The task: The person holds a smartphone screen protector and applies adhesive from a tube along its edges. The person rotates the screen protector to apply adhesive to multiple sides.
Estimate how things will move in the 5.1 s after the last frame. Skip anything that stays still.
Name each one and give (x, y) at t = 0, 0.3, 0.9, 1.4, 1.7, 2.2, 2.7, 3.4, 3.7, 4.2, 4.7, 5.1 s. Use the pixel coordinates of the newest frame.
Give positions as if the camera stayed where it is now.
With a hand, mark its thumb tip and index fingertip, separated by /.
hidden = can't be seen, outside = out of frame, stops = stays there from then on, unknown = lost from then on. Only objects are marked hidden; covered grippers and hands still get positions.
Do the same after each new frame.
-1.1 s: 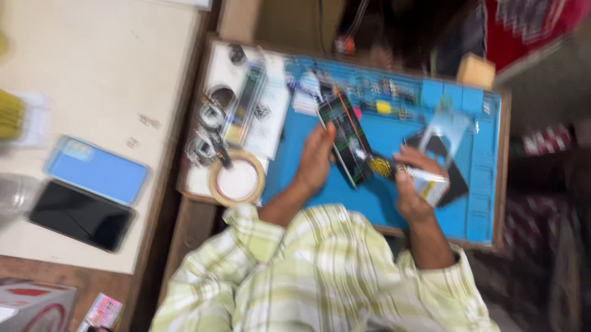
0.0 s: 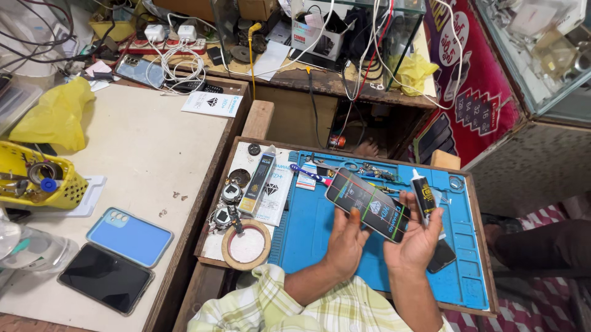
phone with black printed screen protector: (368, 205) (386, 210) (378, 232) (353, 207) (346, 204) (339, 205) stops
black and white glue tube: (425, 199) (442, 192) (424, 191) (433, 219) (421, 224) (412, 237) (427, 234) (424, 224) (422, 225) (421, 232) (410, 249) (411, 251)
left hand: (355, 209)/(355, 190) (340, 208)/(369, 197) (339, 207)/(384, 226) (322, 201)/(360, 202) (316, 201)/(353, 201) (308, 206)/(343, 202) (311, 207)/(346, 203) (316, 206)/(349, 199) (314, 205)/(348, 199) (315, 203)/(345, 196) (313, 210)/(344, 201) (313, 211)/(341, 204)
right hand: (445, 210)/(421, 195) (465, 200)/(441, 188) (444, 189)/(421, 180) (445, 217)/(435, 203) (422, 221)/(420, 206) (408, 235)/(410, 218) (434, 229)/(424, 217) (435, 218)/(421, 209) (432, 218)/(419, 209) (427, 226)/(418, 214) (411, 247)/(407, 232) (410, 250)/(406, 234)

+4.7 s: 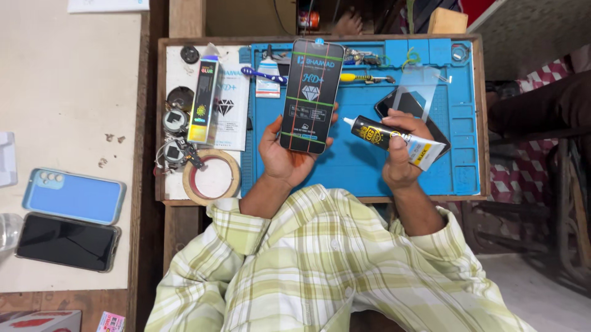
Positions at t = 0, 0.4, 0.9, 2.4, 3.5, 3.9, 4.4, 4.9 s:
phone with black printed screen protector: (310, 97) (312, 99) (317, 100) (313, 97) (303, 96) (299, 95) stops
black and white glue tube: (395, 141) (396, 144) (387, 150) (376, 158) (365, 157) (402, 142) (414, 131) (412, 132)
left hand: (280, 115)/(316, 97) (281, 116)/(314, 101) (283, 116)/(319, 103) (284, 115)/(318, 105) (275, 114)/(309, 97) (271, 117)/(304, 99) (271, 117)/(304, 91) (267, 115)/(305, 93)
right hand: (395, 140)/(391, 122) (394, 144)/(390, 125) (383, 148)/(379, 129) (368, 151)/(368, 141) (356, 153)/(355, 142) (404, 138)/(393, 124) (427, 121)/(411, 115) (424, 123)/(407, 116)

